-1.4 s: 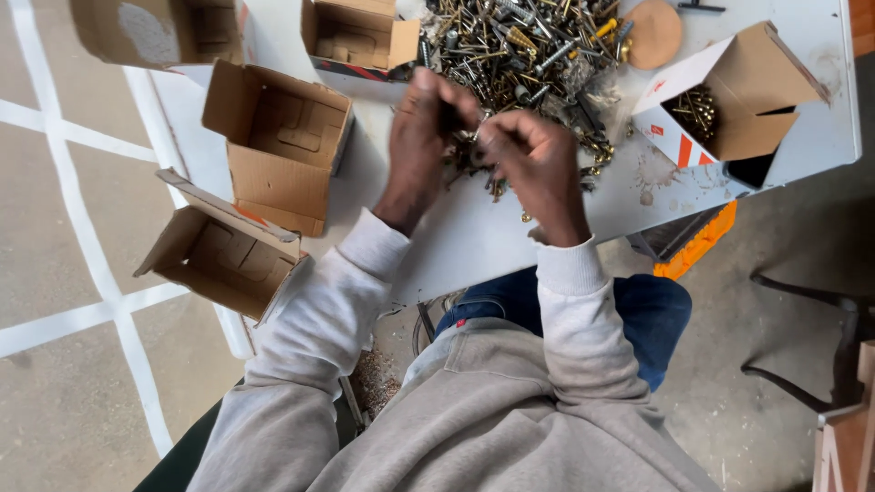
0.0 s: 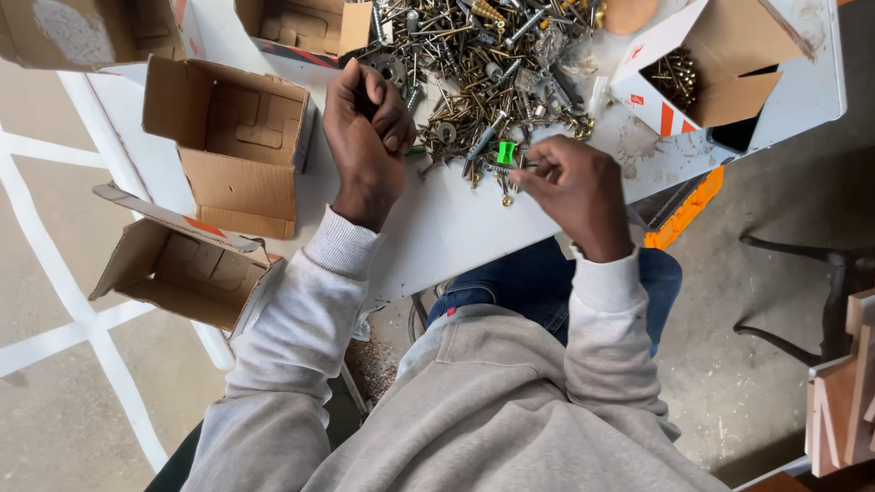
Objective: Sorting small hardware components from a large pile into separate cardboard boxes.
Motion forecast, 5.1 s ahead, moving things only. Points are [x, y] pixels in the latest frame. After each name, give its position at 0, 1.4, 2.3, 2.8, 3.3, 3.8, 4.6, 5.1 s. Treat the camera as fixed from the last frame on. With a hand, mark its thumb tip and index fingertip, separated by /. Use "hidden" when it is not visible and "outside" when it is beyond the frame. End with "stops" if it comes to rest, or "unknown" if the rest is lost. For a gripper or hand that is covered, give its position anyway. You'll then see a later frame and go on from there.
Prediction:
bunch of brass screws: [366, 104] [381, 109] [379, 109] [383, 110] [379, 109] [376, 107] [371, 101] [374, 98]
black cylindrical piece: [565, 87] [533, 109] [458, 142] stops
small clear plastic bag: [550, 48] [514, 106] [473, 127] stops
brass screw: hidden hidden hidden [527, 81] [514, 106] [514, 89] hidden hidden
left hand: [356, 67]/[374, 101] [368, 69]/[386, 109] [360, 77]/[374, 116] [366, 75]/[381, 117] [361, 71]/[383, 112] [388, 69]/[421, 112] [375, 67]/[411, 101] [375, 62]/[399, 106]
right hand: [511, 175]/[528, 166] [529, 123]/[538, 114] [542, 88]/[550, 89] [529, 103]/[537, 106] [520, 115]/[512, 113] [512, 102]/[518, 94] [511, 103]/[512, 97] [496, 60]/[523, 62]

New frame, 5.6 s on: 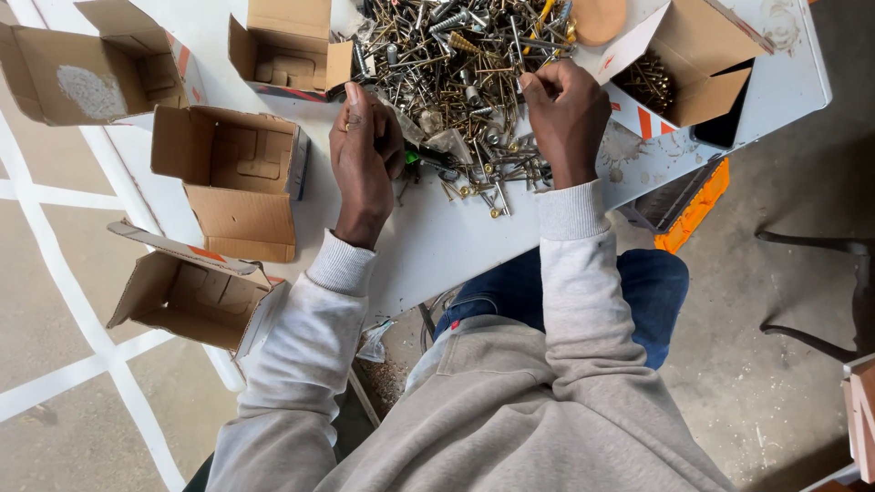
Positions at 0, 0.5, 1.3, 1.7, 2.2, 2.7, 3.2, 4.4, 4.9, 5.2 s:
bunch of brass screws: [351, 123] [375, 132] [411, 147] [406, 144] [408, 160] [405, 161] [381, 147] hidden [397, 147] [366, 136]
brass screw: hidden hidden hidden [545, 84] [511, 126] [475, 152] hidden hidden hidden hidden
brass screw: hidden hidden hidden hidden hidden hidden hidden [511, 82] [452, 135] hidden
left hand: [353, 88]/[375, 133] [350, 91]/[366, 154] [452, 135]/[432, 168] [446, 132]/[427, 166] [476, 156]/[418, 168] [481, 175]/[430, 162] [415, 109]/[427, 128] [363, 101]/[379, 163] [460, 143]/[441, 111] [379, 101]/[395, 139]
right hand: [525, 77]/[534, 82] [512, 101]/[517, 92] [517, 108]/[524, 104] [550, 86]/[543, 78] [501, 130]/[503, 124] [468, 153]/[467, 143] [415, 150]/[418, 142] [515, 97]/[515, 103] [473, 136]/[464, 132] [450, 129]/[453, 128]

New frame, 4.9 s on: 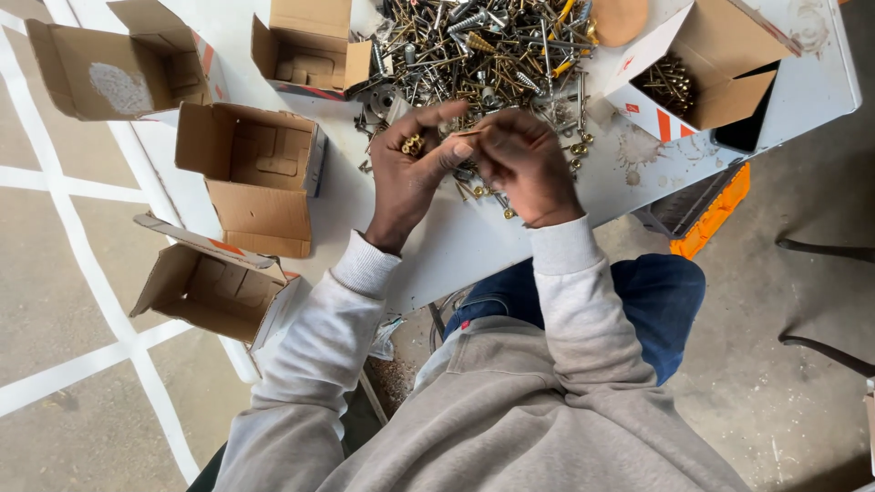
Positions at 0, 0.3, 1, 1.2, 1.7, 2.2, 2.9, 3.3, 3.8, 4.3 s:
bunch of brass screws: [412, 144] [381, 132] [391, 139] [394, 141] [402, 146] [416, 149] [401, 140] [398, 140] [426, 152] [425, 156]
brass screw: hidden hidden [523, 85] [496, 115] [424, 166] hidden hidden hidden hidden hidden
left hand: [474, 141]/[456, 109] [395, 97]/[410, 136] [399, 93]/[407, 146] [388, 94]/[410, 153] [348, 108]/[413, 156] [396, 97]/[410, 149] [382, 96]/[416, 150] [380, 95]/[413, 148] [464, 135]/[463, 105] [473, 139]/[474, 130]
right hand: [488, 134]/[478, 130] [464, 127]/[467, 126] [521, 97]/[530, 97] [499, 117]/[504, 112] [419, 168]/[430, 137] [418, 159]/[421, 142] [504, 105]/[510, 111] [506, 101]/[511, 114] [493, 128]/[493, 131] [502, 112]/[497, 115]

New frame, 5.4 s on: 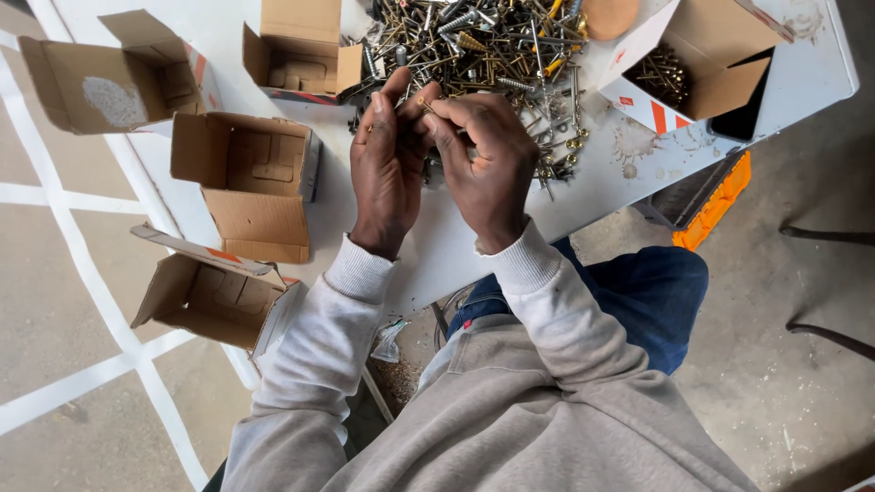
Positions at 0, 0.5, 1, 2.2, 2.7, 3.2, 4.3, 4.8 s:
left hand: [379, 101]/[403, 74] [335, 96]/[372, 113] [357, 101]/[383, 121] [345, 101]/[392, 135] [327, 96]/[371, 150] [342, 92]/[380, 147] [330, 107]/[375, 143] [326, 96]/[374, 158]
right hand: [433, 113]/[435, 105] [465, 101]/[463, 98] [456, 101]/[461, 91] [410, 147]/[416, 142] [497, 98]/[497, 96] [499, 135]/[496, 132] [406, 156]/[399, 159] [474, 90]/[481, 80]

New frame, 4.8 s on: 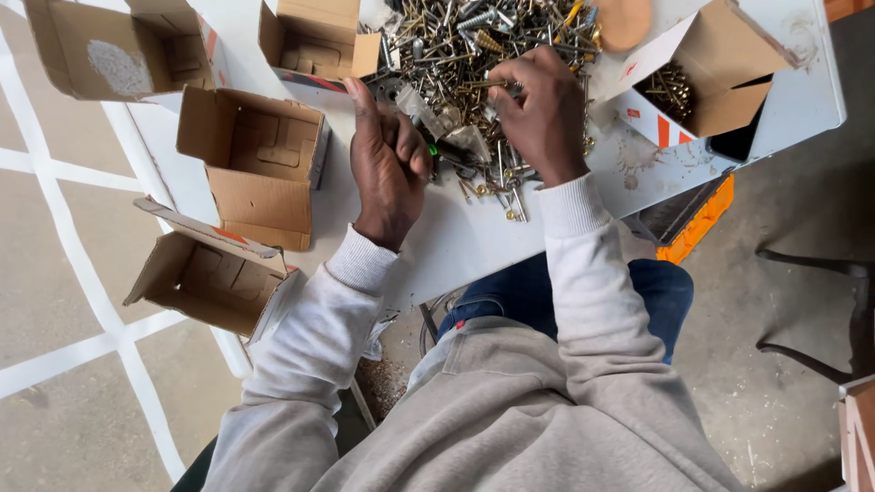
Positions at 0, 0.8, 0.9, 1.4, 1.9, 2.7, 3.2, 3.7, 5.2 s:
bunch of brass screws: hidden hidden hidden [396, 129] [387, 131] [374, 133] [379, 132] [381, 132] [370, 127]
pair of brass screws: [489, 85] [488, 86] [496, 83] [434, 131] hidden hidden hidden hidden hidden
left hand: [351, 83]/[391, 150] [370, 79]/[393, 145] [370, 80]/[393, 146] [342, 94]/[431, 121] [362, 87]/[397, 152] [317, 91]/[384, 152] [334, 88]/[386, 154] [347, 83]/[396, 145] [332, 84]/[378, 153]
right hand: [490, 91]/[497, 82] [486, 100]/[496, 104] [491, 103]/[497, 104] [432, 152]/[440, 151] [416, 165]/[418, 166] [405, 170]/[400, 158] [454, 103]/[483, 122] [481, 102]/[484, 101] [470, 133]/[479, 124]

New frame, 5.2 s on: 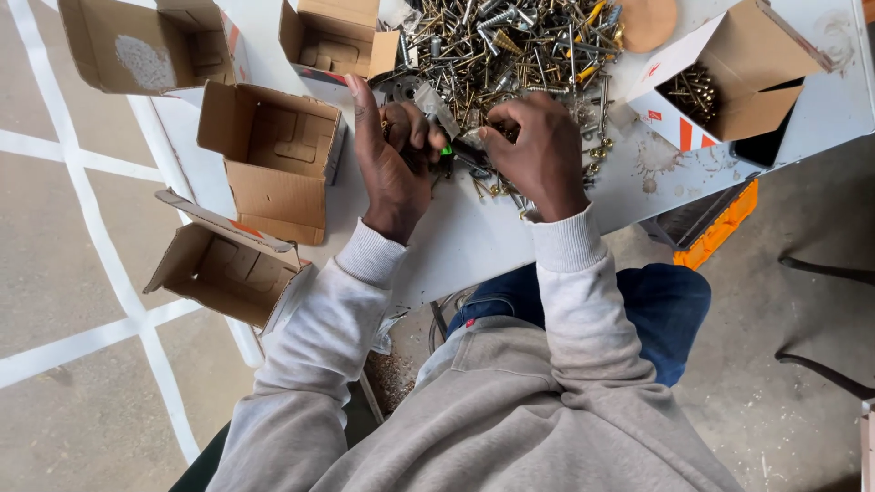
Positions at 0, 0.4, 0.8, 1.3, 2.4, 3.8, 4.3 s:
left hand: [349, 82]/[393, 151] [362, 79]/[395, 152] [361, 78]/[393, 151] [362, 81]/[401, 150] [345, 82]/[381, 150] [354, 81]/[403, 143] [378, 78]/[406, 140]
right hand: [485, 132]/[495, 123] [501, 125]/[506, 128] [480, 120]/[482, 110] [521, 96]/[525, 79] [494, 104]/[494, 102] [490, 125]/[489, 124] [428, 165]/[423, 158]

